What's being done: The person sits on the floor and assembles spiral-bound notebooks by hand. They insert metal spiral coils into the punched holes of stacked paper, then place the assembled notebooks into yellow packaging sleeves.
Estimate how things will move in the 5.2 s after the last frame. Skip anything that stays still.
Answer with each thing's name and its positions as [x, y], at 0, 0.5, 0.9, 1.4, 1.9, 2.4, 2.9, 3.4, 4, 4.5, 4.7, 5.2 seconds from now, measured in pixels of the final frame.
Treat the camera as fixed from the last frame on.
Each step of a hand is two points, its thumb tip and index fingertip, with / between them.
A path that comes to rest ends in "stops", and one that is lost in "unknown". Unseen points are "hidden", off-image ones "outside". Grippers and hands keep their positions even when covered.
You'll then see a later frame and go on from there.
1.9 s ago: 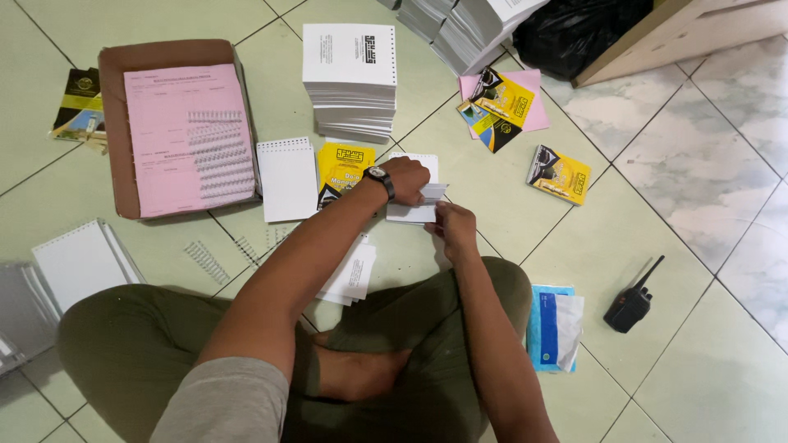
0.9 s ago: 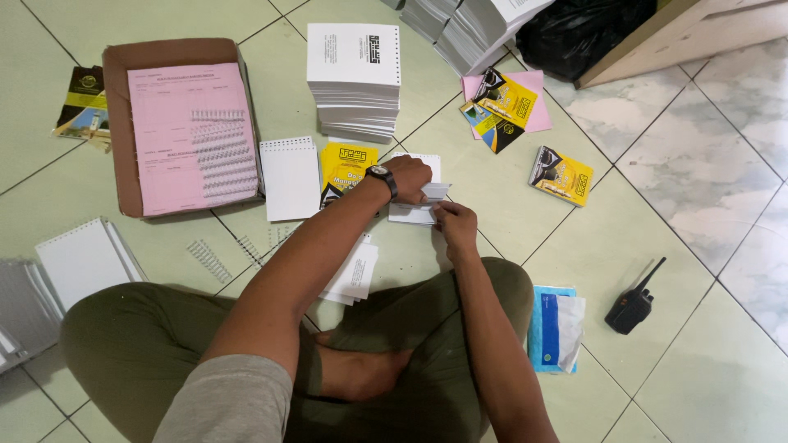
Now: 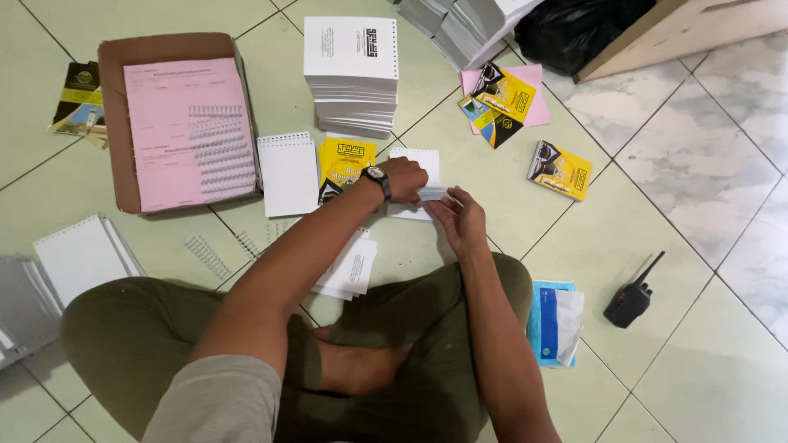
stack of white punched notebook pages: [415, 183] [412, 180] [410, 178] [365, 153] [338, 175] [419, 185] [424, 185] [418, 183] stops
thin batch of white printed pages: hidden hidden hidden [361, 251] [324, 266] [341, 264] stops
left hand: [420, 204]/[414, 189] [411, 195]/[410, 187] [408, 191]/[403, 184] [338, 182]/[331, 182] [308, 199]/[304, 200] [421, 209]/[424, 196] [422, 206]/[425, 211] [424, 198]/[418, 191] [426, 189]/[420, 182] stops
right hand: [456, 190]/[447, 190] [434, 205]/[437, 198] [426, 192]/[437, 186] [381, 256]/[388, 249] [341, 273]/[360, 263] [469, 158]/[412, 162] [458, 172]/[441, 189] [458, 186]/[436, 197] stops

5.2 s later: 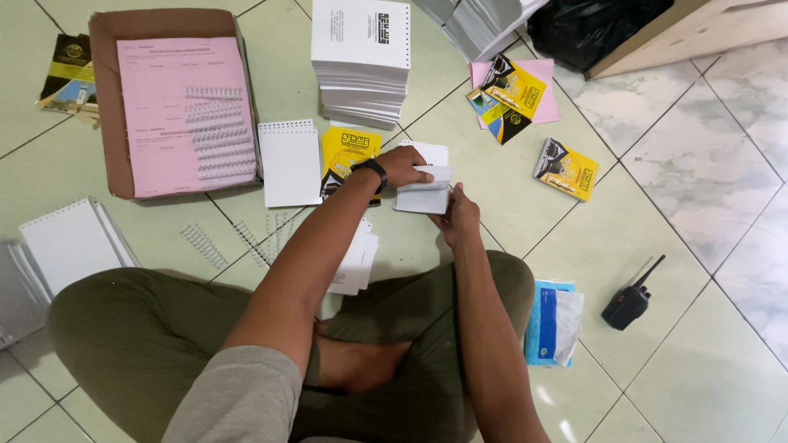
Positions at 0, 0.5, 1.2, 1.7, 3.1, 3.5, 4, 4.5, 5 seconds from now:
stack of white punched notebook pages: [424, 177] [423, 177] [423, 176] [423, 177] [430, 163] [400, 159] [348, 226] [430, 207] [438, 185]
second batch of white printed pages: hidden hidden hidden hidden [426, 189] [370, 233] [336, 258] stops
left hand: [434, 178]/[426, 177] [434, 176]/[425, 178] [434, 177]/[426, 179] [431, 178]/[424, 178] [432, 162]/[433, 154] [366, 171]/[355, 136] [325, 245]/[318, 236] [422, 241]/[415, 204] [425, 189]/[419, 155]
right hand: [462, 185]/[442, 195] [460, 182]/[440, 193] [459, 183]/[439, 192] [458, 183]/[440, 192] [440, 198]/[444, 185] [398, 236]/[392, 213] [408, 207]/[391, 222] [429, 211]/[431, 200] [440, 203]/[444, 194]

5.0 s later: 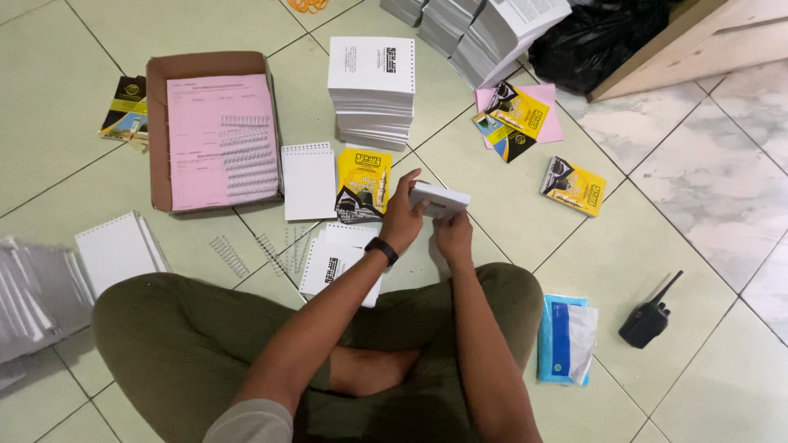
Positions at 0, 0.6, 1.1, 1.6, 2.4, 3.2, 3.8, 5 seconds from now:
stack of white punched notebook pages: [440, 199] [427, 200] [308, 218] [262, 208] [261, 208] [227, 209] [224, 211] [351, 247]
yellow printed notebook cover: [363, 185] [363, 185] [363, 185] [367, 181] [345, 169] [220, 204] [219, 207] hidden
blank white punched back cover: [309, 182] [309, 182] [309, 182] [309, 182] [309, 182] [299, 179] [321, 159] hidden
left hand: [426, 202]/[419, 170] [416, 191]/[405, 178] [300, 224]/[279, 203] [257, 212]/[252, 194] [252, 209]/[252, 193] [213, 197]/[201, 191] [211, 199]/[201, 192] [328, 263]/[316, 241]
right hand: [443, 217]/[447, 209] [426, 224]/[429, 228] [368, 215]/[368, 206] [380, 196]/[399, 190] [360, 184]/[362, 197] [299, 204]/[331, 183] [332, 172]/[344, 169] [364, 265]/[368, 247]

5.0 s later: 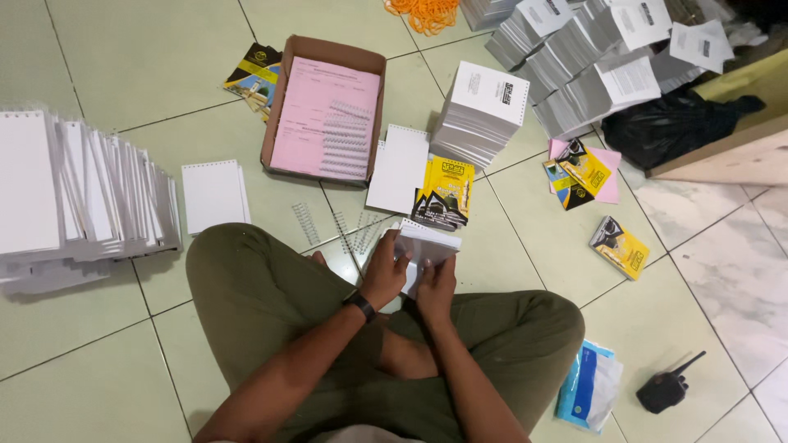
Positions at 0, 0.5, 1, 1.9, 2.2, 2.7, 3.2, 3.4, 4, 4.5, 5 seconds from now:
stack of white punched notebook pages: [427, 244] [428, 251] [426, 249] [284, 156] [278, 156] [385, 280] [420, 326] [424, 328] [425, 331] [423, 338] [423, 339]
metal spiral binding coil: hidden hidden hidden [333, 226] [340, 232] [464, 257] [445, 286] [440, 281] [441, 281] [450, 291] [450, 292]
left hand: [407, 252]/[400, 230] [408, 254]/[406, 222] [406, 255]/[399, 232] [286, 161]/[259, 153] [278, 160]/[254, 152] [385, 274]/[368, 246] [420, 322]/[414, 299] [423, 323]/[416, 302] [423, 327]/[419, 300] [420, 332]/[421, 302] [417, 337]/[419, 296]
right hand: [431, 264]/[439, 249] [427, 266]/[456, 241] [427, 266]/[441, 249] [336, 233]/[342, 209] [338, 222]/[350, 211] [468, 263]/[459, 245] [453, 303]/[467, 273] [455, 297]/[457, 277] [452, 294]/[453, 275] [450, 298]/[456, 288] [447, 300]/[452, 290]

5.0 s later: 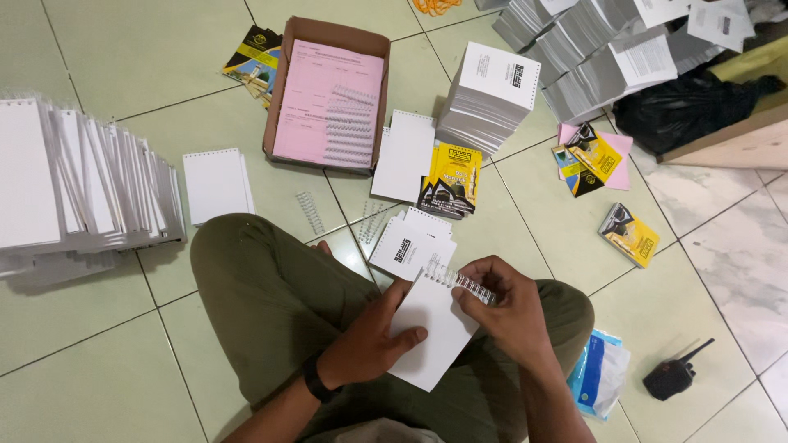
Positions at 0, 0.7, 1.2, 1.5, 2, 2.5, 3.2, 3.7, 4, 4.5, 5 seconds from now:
stack of white punched notebook pages: [432, 330] [436, 336] [433, 344] [444, 337] [454, 291] [470, 269] [465, 308] [410, 296] [431, 286] [420, 281] [414, 289]
metal spiral binding coil: [459, 282] [458, 281] [453, 292] [468, 287] [479, 234] [496, 207] [476, 236] [441, 228] [457, 216] [448, 219] [444, 233]
left hand: [427, 328]/[428, 287] [426, 337]/[432, 284] [422, 345]/[426, 317] [432, 340]/[442, 284] [441, 290]/[443, 251] [463, 267]/[458, 223] [463, 305]/[446, 249] [406, 288]/[405, 245] [425, 280]/[420, 229] [411, 272]/[412, 226] [399, 286]/[400, 244]
right hand: [456, 290]/[462, 280] [437, 285]/[443, 286] [436, 297]/[445, 296] [450, 289]/[463, 291] [470, 240]/[475, 238] [487, 221]/[497, 212] [491, 252]/[490, 249] [455, 250]/[466, 247] [468, 238]/[486, 231] [470, 244]/[488, 237] [446, 251]/[475, 243]

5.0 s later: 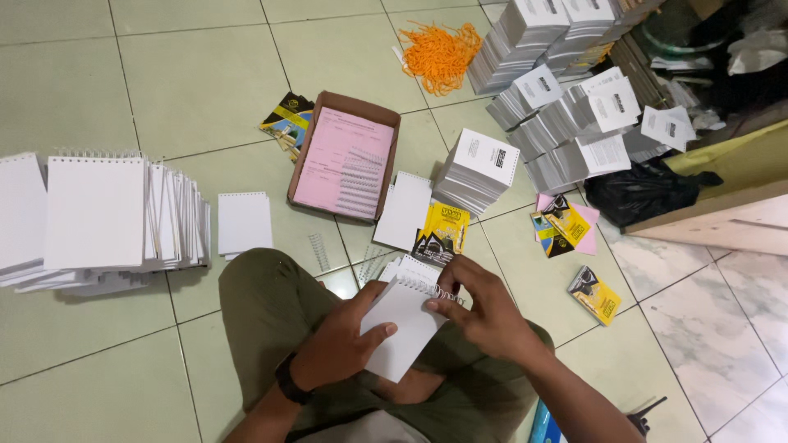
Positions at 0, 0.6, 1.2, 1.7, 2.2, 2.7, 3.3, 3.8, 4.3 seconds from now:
stack of white punched notebook pages: [403, 329] [405, 332] [400, 345] [400, 349] [400, 352] [391, 352] [372, 342] [275, 219] [238, 218]
metal spiral binding coil: [428, 288] [428, 295] [429, 304] [430, 308] [423, 305] [418, 311] [394, 305] [277, 175] [242, 189]
left hand: [392, 325]/[395, 292] [397, 330]/[400, 299] [392, 342]/[398, 318] [388, 346]/[397, 321] [391, 346]/[396, 311] [384, 348]/[389, 319] [360, 344]/[358, 314] [269, 287]/[267, 284] [264, 297]/[268, 300]
right hand: [429, 302]/[451, 298] [414, 303]/[432, 299] [415, 324]/[427, 307] [422, 331]/[445, 323] [421, 328]/[414, 298] [401, 318]/[405, 306] [403, 319]/[408, 313] [291, 229]/[291, 216] [257, 237]/[270, 212]

